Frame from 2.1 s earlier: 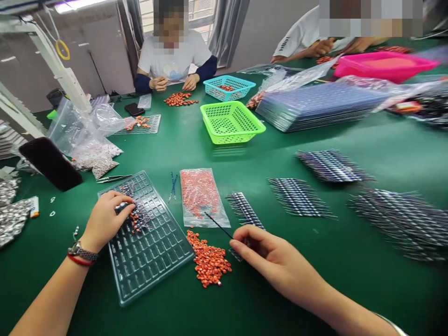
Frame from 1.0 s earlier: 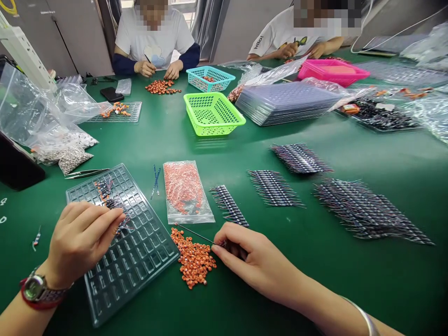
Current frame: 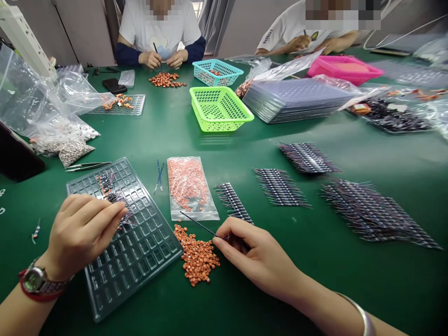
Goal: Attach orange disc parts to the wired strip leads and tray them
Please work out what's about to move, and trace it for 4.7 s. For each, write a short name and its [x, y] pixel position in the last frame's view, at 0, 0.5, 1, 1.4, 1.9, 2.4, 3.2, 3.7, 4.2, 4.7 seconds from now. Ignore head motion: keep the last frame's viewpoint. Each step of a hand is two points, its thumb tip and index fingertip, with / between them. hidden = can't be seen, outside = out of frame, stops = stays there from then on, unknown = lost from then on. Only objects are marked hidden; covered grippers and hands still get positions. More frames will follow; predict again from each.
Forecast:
thin dark wired strip: [203, 227] [203, 227] [204, 227] [202, 232] [202, 235] [208, 247] [218, 251] [214, 219] [206, 228] [205, 235]
left hand: [118, 211]/[124, 209] [119, 211]/[124, 208] [120, 211]/[125, 208] [121, 213]/[126, 210] [124, 214]/[128, 209] [175, 266]/[181, 256] [157, 264]/[159, 269] [119, 235]/[114, 249] [157, 253]/[150, 266] [162, 258]/[152, 278]
right hand: [217, 236]/[222, 249] [215, 236]/[223, 249] [217, 238]/[221, 250] [218, 240]/[222, 254] [217, 241]/[220, 255] [216, 253]/[220, 265] [225, 276]/[219, 264] [219, 239]/[221, 243] [219, 237]/[219, 240] [218, 243]/[222, 246]

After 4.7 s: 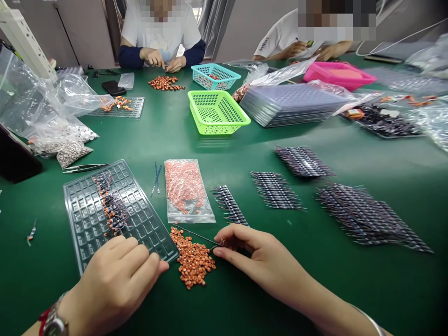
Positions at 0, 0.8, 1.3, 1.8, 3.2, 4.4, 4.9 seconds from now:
thin dark wired strip: [202, 238] [221, 238] [242, 236] [232, 237] [240, 241] [247, 230] [245, 224]
pile of loose orange discs: [193, 259] [196, 250] [200, 248] [203, 248] [218, 251] [275, 250] [275, 250]
left hand: [158, 261]/[148, 281] [216, 335]/[211, 265] outside/[224, 268] outside/[222, 262] [230, 307]/[219, 240] [242, 250]/[234, 259] [230, 241]/[227, 248]
right hand: [214, 245]/[218, 249] [235, 247]/[243, 260] [258, 248]/[264, 262] [249, 251]/[245, 261] [258, 255]/[251, 267] [264, 245]/[257, 254] [261, 240]/[253, 248]

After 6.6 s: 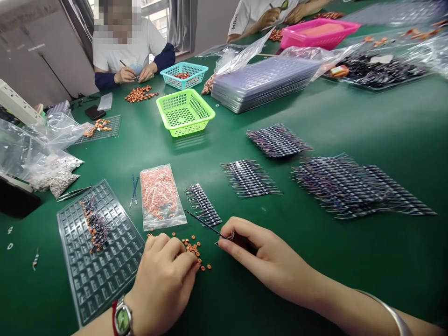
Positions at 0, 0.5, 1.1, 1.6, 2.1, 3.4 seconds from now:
thin dark wired strip: [207, 225] [207, 225] [207, 226] [207, 226] [207, 226] [197, 247]
left hand: [193, 260]/[194, 267] [188, 259]/[190, 269] [190, 256]/[187, 263] [182, 252]/[185, 258] [187, 252]/[190, 259] [181, 289]/[184, 286]
right hand: [220, 237]/[227, 248] [221, 238]/[228, 250] [219, 237]/[229, 251] [221, 239]/[228, 251] [221, 239]/[227, 251] [215, 256]/[225, 272]

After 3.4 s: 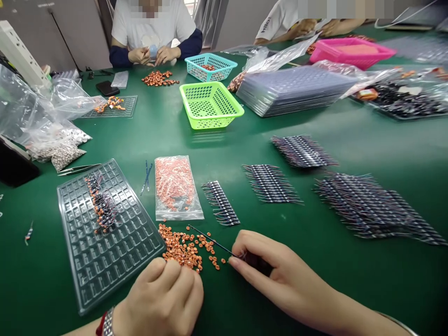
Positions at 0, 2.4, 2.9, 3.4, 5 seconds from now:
thin dark wired strip: [214, 242] [216, 238] [213, 243] [226, 291] [230, 265]
right hand: [235, 253]/[245, 271] [226, 253]/[241, 273] [227, 259]/[238, 279] [233, 277]/[229, 288] [231, 292]/[227, 291]

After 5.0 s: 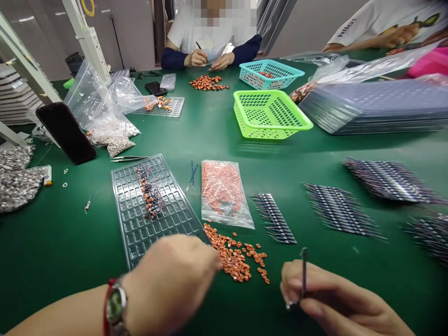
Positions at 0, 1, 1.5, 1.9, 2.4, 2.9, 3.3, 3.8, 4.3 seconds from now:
thin dark wired strip: [305, 273] hidden hidden hidden [261, 237] [261, 256] [252, 242] [250, 238] [250, 237]
left hand: [211, 262]/[213, 267] [145, 215]/[146, 223] [152, 217]/[151, 225] [158, 218]/[160, 219] [166, 218]/[168, 216] [170, 223]/[174, 221] [169, 223]/[174, 221] [166, 224]/[173, 219] [164, 225]/[173, 220]

